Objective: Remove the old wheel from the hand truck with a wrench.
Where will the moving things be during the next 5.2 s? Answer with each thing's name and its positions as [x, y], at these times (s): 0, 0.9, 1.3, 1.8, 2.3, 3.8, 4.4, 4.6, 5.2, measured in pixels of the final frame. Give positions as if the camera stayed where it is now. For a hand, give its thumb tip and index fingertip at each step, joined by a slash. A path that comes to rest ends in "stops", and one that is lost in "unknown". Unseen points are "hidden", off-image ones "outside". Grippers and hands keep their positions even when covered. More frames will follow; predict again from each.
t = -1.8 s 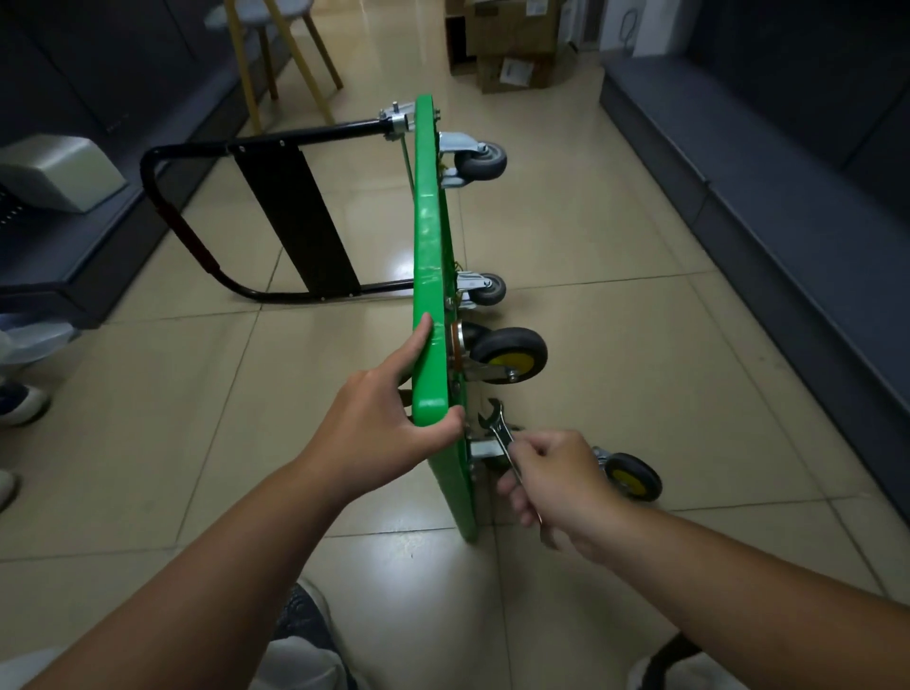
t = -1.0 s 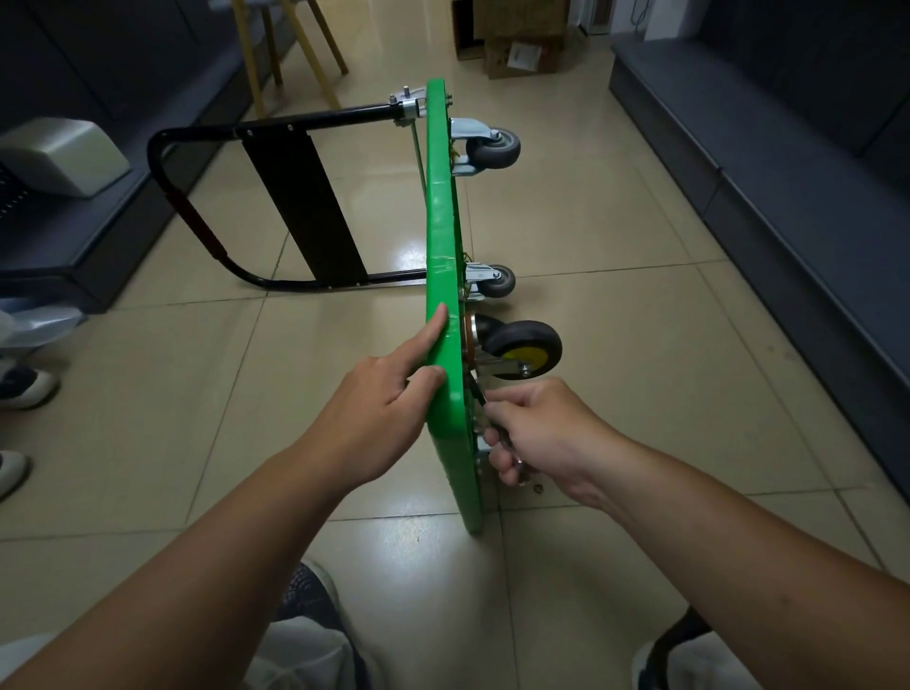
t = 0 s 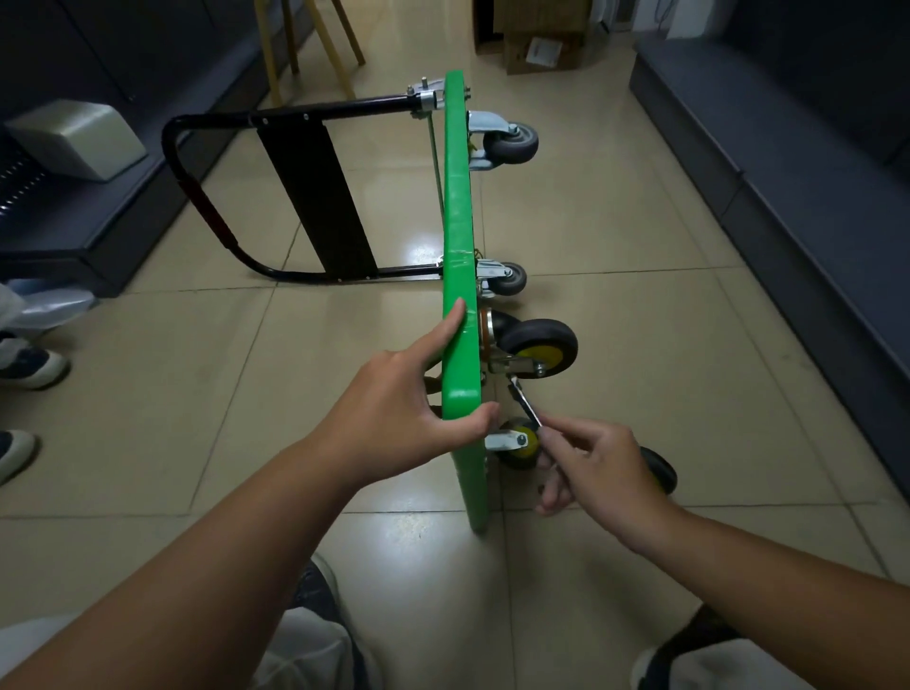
silver open-ended wrench: [540, 432] [493, 448] [552, 500] [513, 434] [498, 454] [493, 454] [535, 480] [540, 438] [500, 453]
right hand: [541, 434]/[528, 408] [483, 440]/[474, 410] [542, 492]/[518, 484] [497, 400]/[483, 387] [499, 440]/[490, 396] [490, 451]/[484, 416] [538, 488]/[527, 468] [539, 423]/[531, 408] [496, 434]/[483, 419]

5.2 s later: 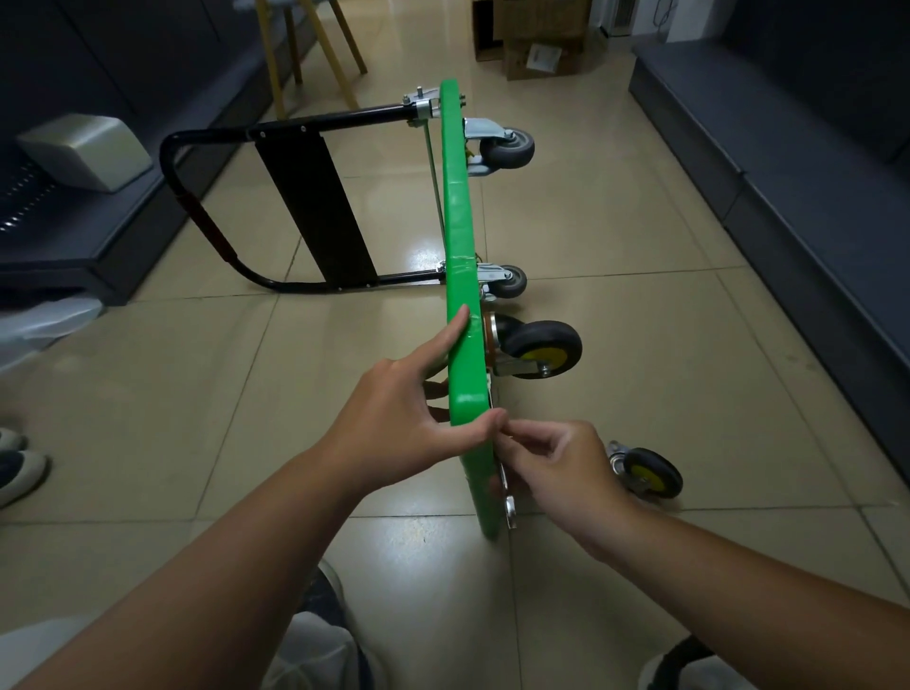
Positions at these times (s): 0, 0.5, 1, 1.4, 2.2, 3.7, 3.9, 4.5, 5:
silver open-ended wrench: [500, 455] [496, 451] [518, 440] [505, 443] [546, 481] [520, 495] [529, 483] [492, 450] [487, 449]
left hand: [506, 425]/[472, 300] [499, 423]/[468, 302] [484, 429]/[457, 301] [487, 438]/[454, 299] [492, 428]/[458, 298] [460, 365]/[461, 299] [461, 364]/[464, 299] [459, 364]/[457, 302] [466, 368]/[466, 304]
right hand: [496, 436]/[484, 421] [499, 449]/[492, 416] [515, 403]/[507, 386] [490, 413]/[480, 392] [539, 470]/[530, 468] [516, 487]/[496, 447] [513, 466]/[507, 460] [481, 426]/[469, 417] [479, 438]/[469, 415]

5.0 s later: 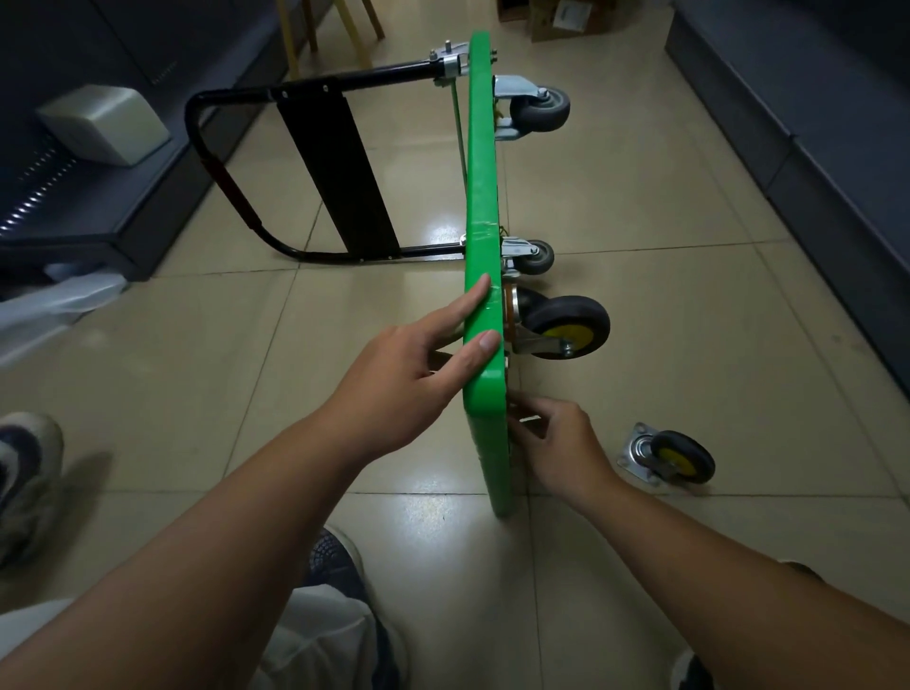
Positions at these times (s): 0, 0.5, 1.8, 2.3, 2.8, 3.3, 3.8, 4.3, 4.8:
silver open-ended wrench: [512, 430] [571, 426] [527, 447] [533, 414] [518, 444] [561, 457] [538, 422] [521, 442] [557, 471]
left hand: [496, 343]/[496, 273] [500, 341]/[498, 270] [525, 407]/[488, 267] [501, 356]/[486, 269] [473, 328]/[479, 270] [528, 412]/[490, 271] [525, 420]/[485, 273] [520, 422]/[487, 274] [530, 424]/[496, 269]
right hand: [504, 418]/[494, 394] [564, 417]/[558, 385] [522, 456]/[503, 404] [529, 381]/[510, 405] [508, 414]/[495, 388] [558, 449]/[544, 435] [524, 394]/[522, 383] [506, 417]/[510, 400] [549, 467]/[545, 466]

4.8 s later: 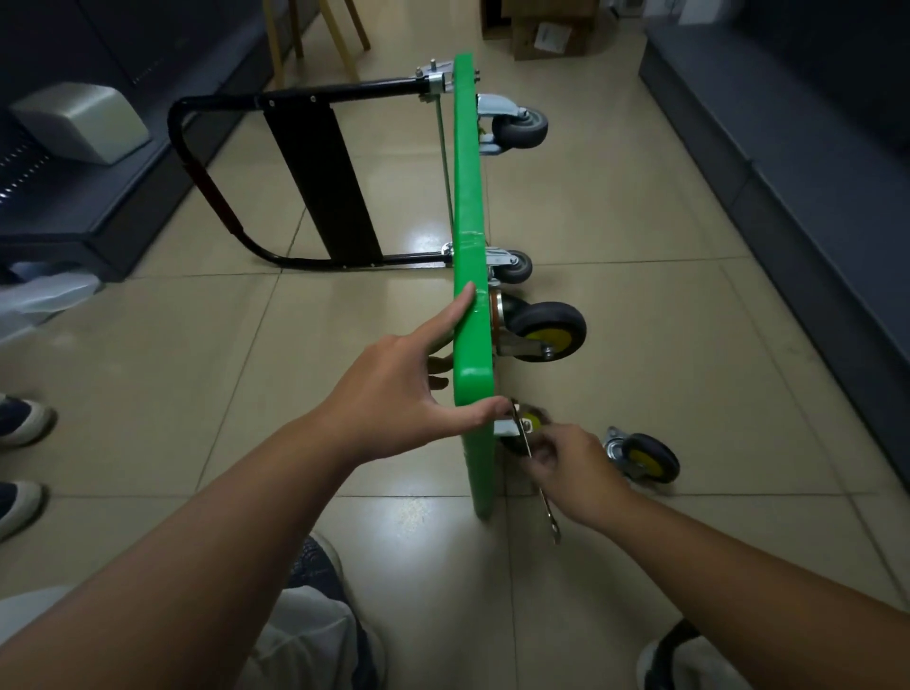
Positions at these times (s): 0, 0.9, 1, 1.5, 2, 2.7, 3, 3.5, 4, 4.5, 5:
silver open-ended wrench: [535, 467] [502, 447] [506, 439] [520, 453] [527, 417] [502, 427] [538, 469] [526, 419] [514, 432] [518, 426] [541, 422]
right hand: [528, 463]/[524, 463] [490, 404]/[479, 380] [495, 411]/[490, 380] [512, 446]/[493, 417] [518, 388]/[501, 396] [492, 416]/[484, 384] [524, 457]/[523, 459] [511, 383]/[492, 395] [499, 398]/[484, 378] [506, 421]/[501, 407] [527, 390]/[509, 405]

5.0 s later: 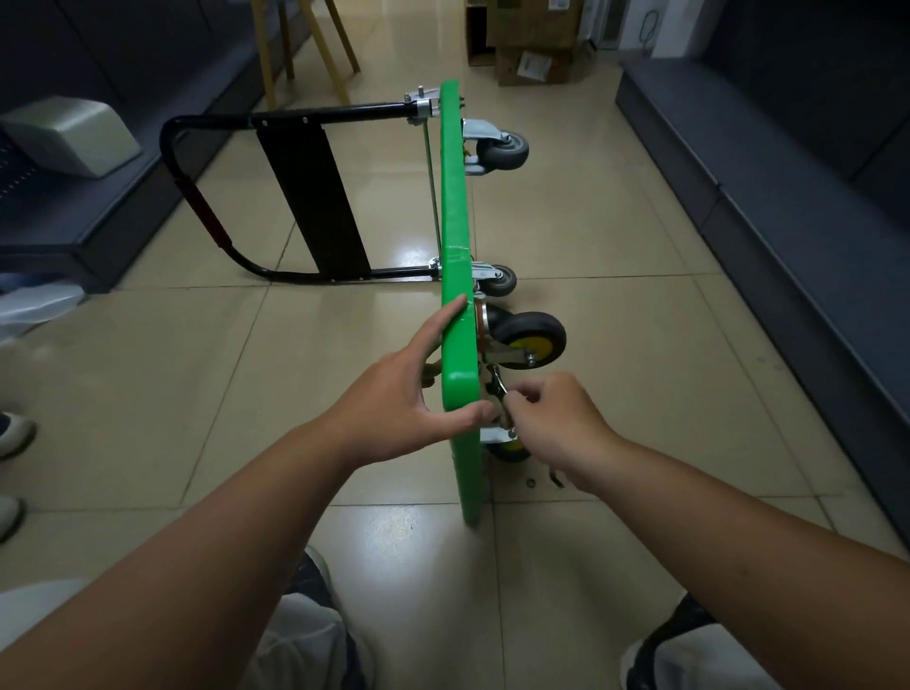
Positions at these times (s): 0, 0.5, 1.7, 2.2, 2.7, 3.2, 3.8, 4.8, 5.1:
silver open-ended wrench: [523, 424] [504, 439] [542, 438] [502, 422] [488, 438] [550, 442] [492, 428] [531, 446] [499, 420]
left hand: [503, 416]/[472, 291] [500, 397]/[473, 289] stops
right hand: [510, 394]/[493, 409] [489, 398]/[470, 387] [527, 404]/[515, 419] [492, 389]/[474, 378] [480, 427]/[474, 394] [535, 426]/[522, 431] [484, 394]/[465, 389] [514, 425]/[505, 421] [485, 386]/[476, 375]

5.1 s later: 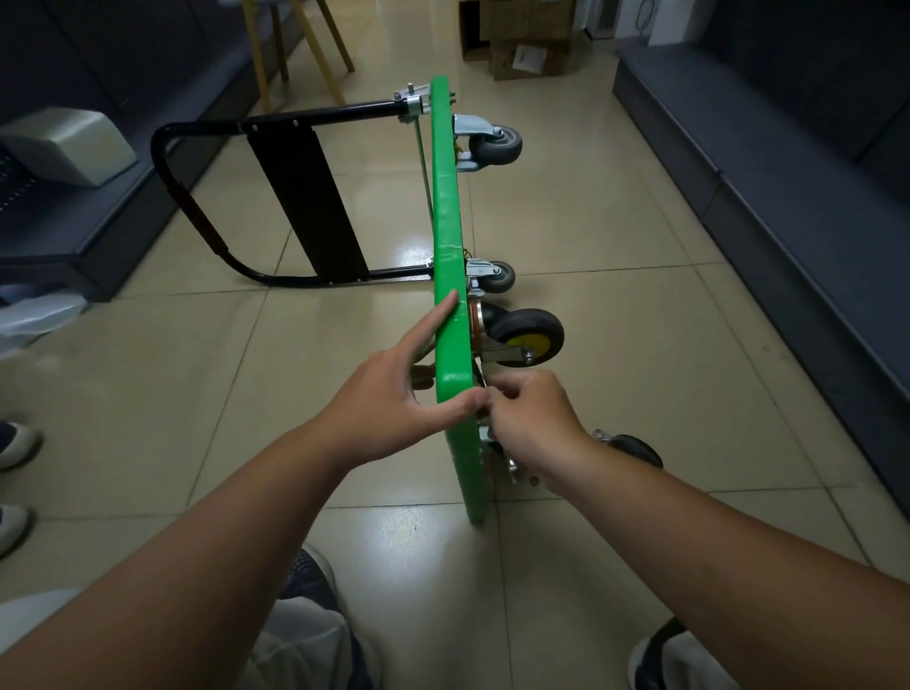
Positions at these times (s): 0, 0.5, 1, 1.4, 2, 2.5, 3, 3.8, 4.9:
silver open-ended wrench: [496, 420] [488, 437] [515, 453] [509, 410] [499, 428] [548, 459] [559, 559] [550, 561] [531, 560]
left hand: [493, 400]/[462, 283] [485, 397]/[463, 285] [487, 395]/[461, 282] [488, 396]/[458, 284] [485, 398]/[459, 285] [490, 397]/[460, 285] [503, 407]/[459, 288] [498, 408]/[454, 294] [446, 405]/[427, 284]
right hand: [481, 386]/[472, 375] [488, 426]/[479, 389] [508, 446]/[492, 439] [502, 377]/[487, 400] [490, 416]/[484, 383] [542, 449]/[540, 426] [551, 551]/[562, 550] [547, 555]/[550, 557] [445, 358]/[449, 376]

